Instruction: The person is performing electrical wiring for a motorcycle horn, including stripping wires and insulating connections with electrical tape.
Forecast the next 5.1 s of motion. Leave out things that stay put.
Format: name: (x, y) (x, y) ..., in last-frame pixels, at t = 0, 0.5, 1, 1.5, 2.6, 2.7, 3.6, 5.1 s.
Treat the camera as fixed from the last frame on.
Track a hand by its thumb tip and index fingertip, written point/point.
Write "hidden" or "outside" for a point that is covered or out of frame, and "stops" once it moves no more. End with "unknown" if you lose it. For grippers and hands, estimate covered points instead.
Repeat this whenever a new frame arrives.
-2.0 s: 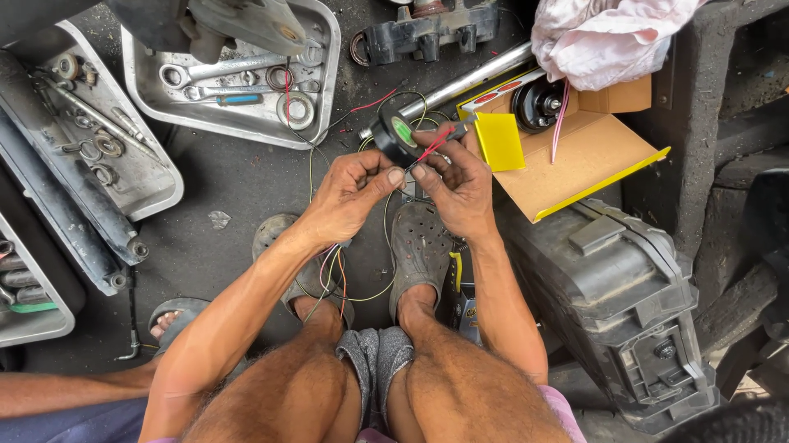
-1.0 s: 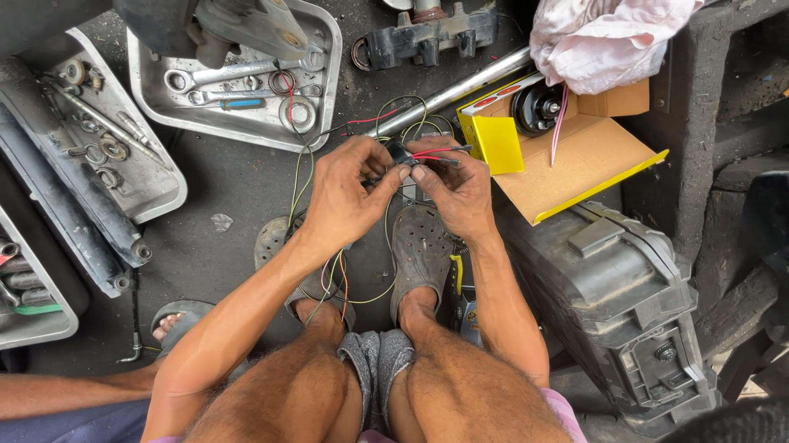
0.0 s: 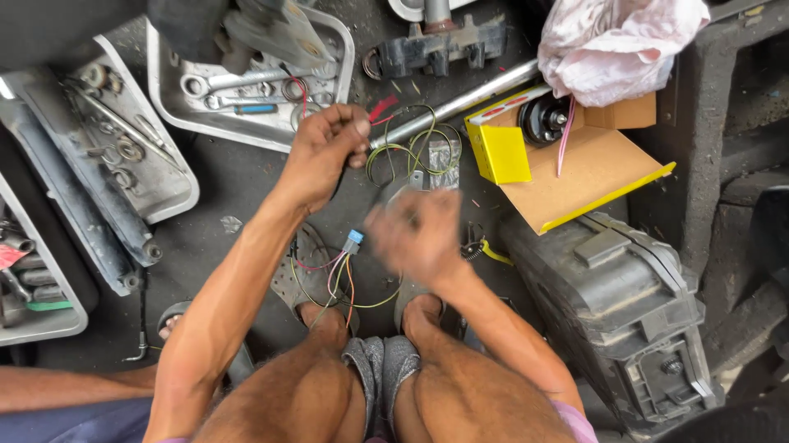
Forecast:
black electrical tape roll: (397, 207) (435, 194) (464, 184) (464, 184) hidden hidden (467, 185) (432, 196)
wiring harness with blue relay connector: (339, 178) (315, 186) (376, 198) (371, 202) (393, 176) (384, 179) (359, 149) (381, 170)
left hand: (366, 124)/(366, 126) (323, 104)/(323, 101) (418, 178)/(417, 143) (351, 182)/(309, 143) (399, 194)/(430, 167) (385, 191)/(415, 154) (343, 155)/(349, 140) (378, 179)/(380, 158)
right hand: (382, 231)/(381, 225) (444, 196)/(463, 155) (390, 206)/(382, 202) (419, 180)/(413, 163) (428, 166)/(422, 151) (448, 150)/(436, 146) (450, 210)/(460, 189) (448, 209)/(440, 199)

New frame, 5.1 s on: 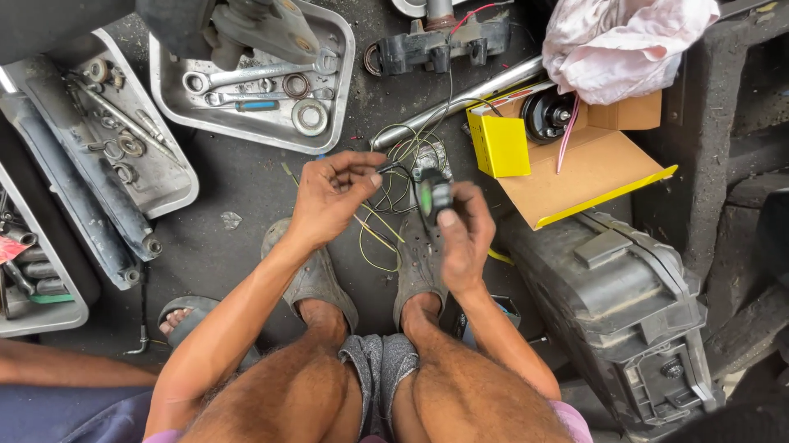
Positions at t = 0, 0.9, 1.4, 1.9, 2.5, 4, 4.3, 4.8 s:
black electrical tape roll: (433, 197) (408, 203) (391, 161) (410, 171) (409, 151) (406, 154) (382, 154) (373, 136)
wiring harness with blue relay connector: (382, 170) (387, 186) (401, 191) (400, 190) (391, 190) (384, 181) stops
left hand: (379, 178)/(381, 157) (392, 182)/(393, 181) (401, 191)/(393, 191) (398, 194)/(395, 185) (398, 192)/(400, 194) (395, 182)/(391, 181) (392, 180)/(383, 178) (391, 187)/(389, 186)
right hand: (448, 210)/(441, 200) (391, 211)/(419, 196) (398, 195)/(401, 166) (414, 208)/(451, 171) (405, 172)/(404, 157) (411, 153)/(410, 137) (411, 154)/(427, 157) (370, 158)/(393, 156)

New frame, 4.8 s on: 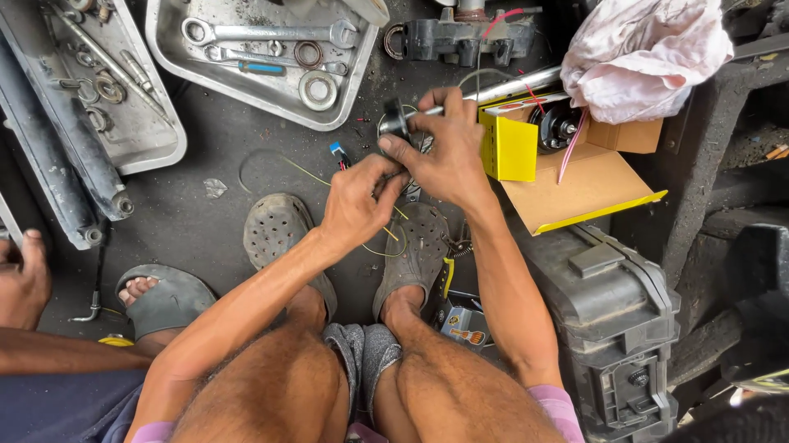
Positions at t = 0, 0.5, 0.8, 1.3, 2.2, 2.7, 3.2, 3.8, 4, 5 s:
black electrical tape roll: (393, 121) (448, 182) (421, 182) (445, 179) (446, 176) (438, 133) (438, 173) (438, 146) (424, 180) (438, 127)
wiring harness with blue relay connector: (394, 166) (401, 163) (404, 155) (397, 159) (427, 159) (427, 171) (423, 164) (421, 177) (413, 174) (423, 165)
left hand: (402, 176)/(401, 175) (397, 168)/(405, 162) (395, 150)/(406, 143) (405, 161)/(415, 150) (428, 155)/(425, 160) (433, 171)/(432, 173) (427, 156)/(431, 159) (424, 174)/(428, 173) (423, 182)/(417, 167) (421, 168)/(430, 159)
right hand: (386, 144)/(408, 145) (430, 203)/(452, 181) (426, 195)/(427, 196) (443, 193)/(448, 182) (435, 176)/(438, 172) (443, 168)/(446, 139) (434, 180)/(461, 129) (433, 185)/(446, 151) (447, 181)/(456, 146) (434, 161)/(440, 136)

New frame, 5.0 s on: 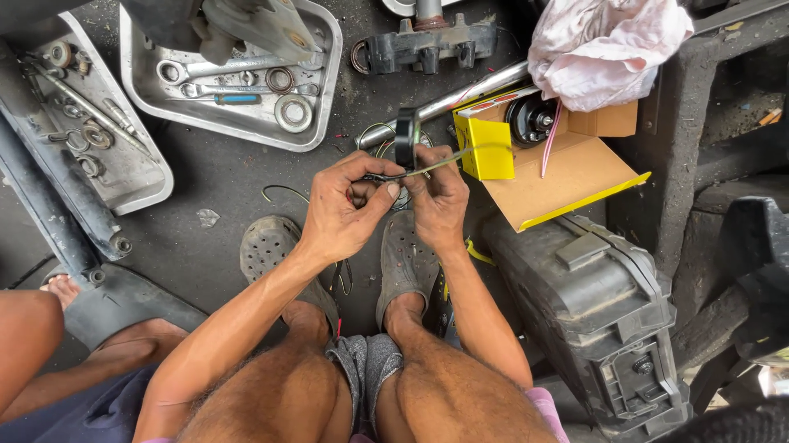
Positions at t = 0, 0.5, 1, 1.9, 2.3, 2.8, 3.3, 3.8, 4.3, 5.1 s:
black electrical tape roll: (407, 138) (391, 173) (408, 177) (405, 209) (412, 199) (408, 186) (407, 186) (418, 138) (425, 204) (409, 181)
wiring harness with blue relay connector: (394, 177) (369, 179) (381, 172) (382, 176) (393, 170) (397, 161) (397, 163) (404, 171) (391, 186) (404, 176)
left hand: (390, 182)/(398, 171) (380, 180)/(389, 178) (382, 175)/(391, 168) (385, 170)/(393, 176) (383, 169)/(388, 173) (386, 169)/(399, 164) (387, 170)/(391, 166) (397, 172)/(400, 172) (397, 185)/(401, 187) (405, 178)/(393, 188)
right hand: (407, 171)/(410, 146) (441, 209)/(456, 102) (398, 196)/(438, 112) (452, 210)/(454, 102) (428, 172)/(426, 160) (424, 153)/(420, 161) (408, 165)/(412, 164) (412, 170)/(423, 149) (483, 193)/(444, 98) (419, 174)/(418, 171)

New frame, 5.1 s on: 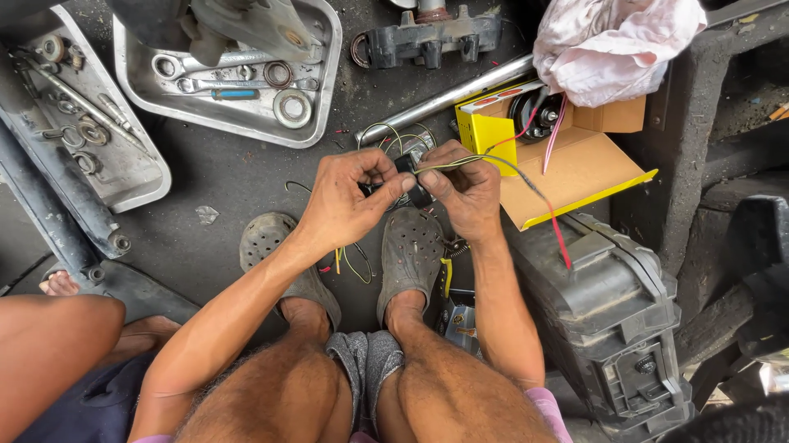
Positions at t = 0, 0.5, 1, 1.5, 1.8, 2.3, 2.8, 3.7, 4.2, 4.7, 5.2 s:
black electrical tape roll: (412, 180) (399, 190) (391, 193) (395, 192) (386, 186) (397, 183) (410, 155) (402, 181) (404, 139) (386, 192) (425, 205)
wiring harness with blue relay connector: (407, 175) (397, 170) (398, 173) (391, 174) (381, 167) (382, 167) (397, 185) (392, 196) (394, 183) (387, 206) (400, 181)
left hand: (408, 177)/(395, 187) (389, 172)/(393, 167) (384, 183)/(386, 178) (389, 180)/(386, 176) (382, 171)/(376, 172) (386, 167)/(381, 168) (393, 186)/(400, 181) (387, 191)/(369, 142) (389, 188)/(376, 152) (391, 198)/(383, 165) (384, 192)/(421, 182)
right hand: (421, 173)/(421, 168) (430, 146)/(430, 145) (518, 89)/(518, 110) (564, 98)/(539, 110) (569, 118)/(523, 110) (390, 194)/(406, 173) (402, 188)/(409, 168) (414, 202)/(414, 142) (407, 175)/(412, 147) (425, 188)/(417, 138) (438, 151)/(454, 143)

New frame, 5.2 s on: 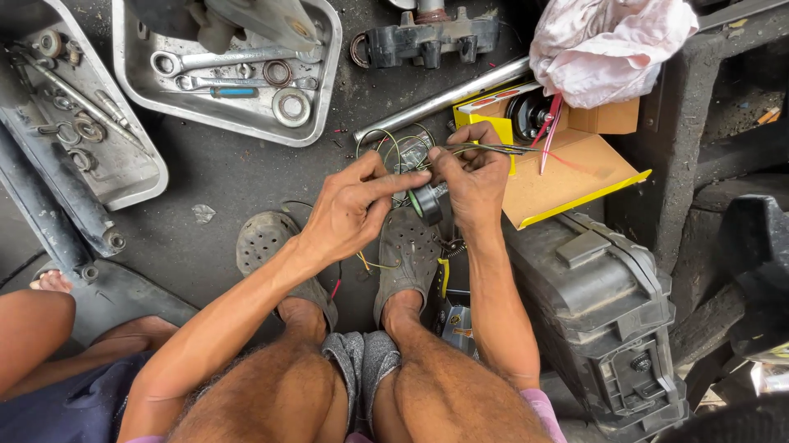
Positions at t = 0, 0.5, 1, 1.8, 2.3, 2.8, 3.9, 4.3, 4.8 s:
black electrical tape roll: (425, 203) (403, 194) (418, 201) (413, 185) (420, 158) (396, 141) (406, 159) (401, 152) (407, 139)
wiring harness with blue relay connector: (401, 178) (400, 175) (397, 178) (387, 176) (402, 186) (404, 184) (390, 177) (382, 177) (394, 171)
left hand: (386, 188)/(423, 178) (389, 179)/(398, 175) (401, 181)/(400, 181) (383, 177)/(388, 172) (399, 184)/(405, 185) (403, 187)/(403, 188) (383, 174)/(387, 187) (390, 191)/(385, 179) (395, 170)/(394, 173)
right hand: (438, 150)/(454, 142) (458, 140)/(486, 118) (489, 123)/(507, 126) (390, 184)/(409, 183) (417, 182)/(423, 166) (422, 170)/(411, 147) (408, 195)/(414, 173) (416, 151)/(415, 150) (400, 173)/(412, 148)

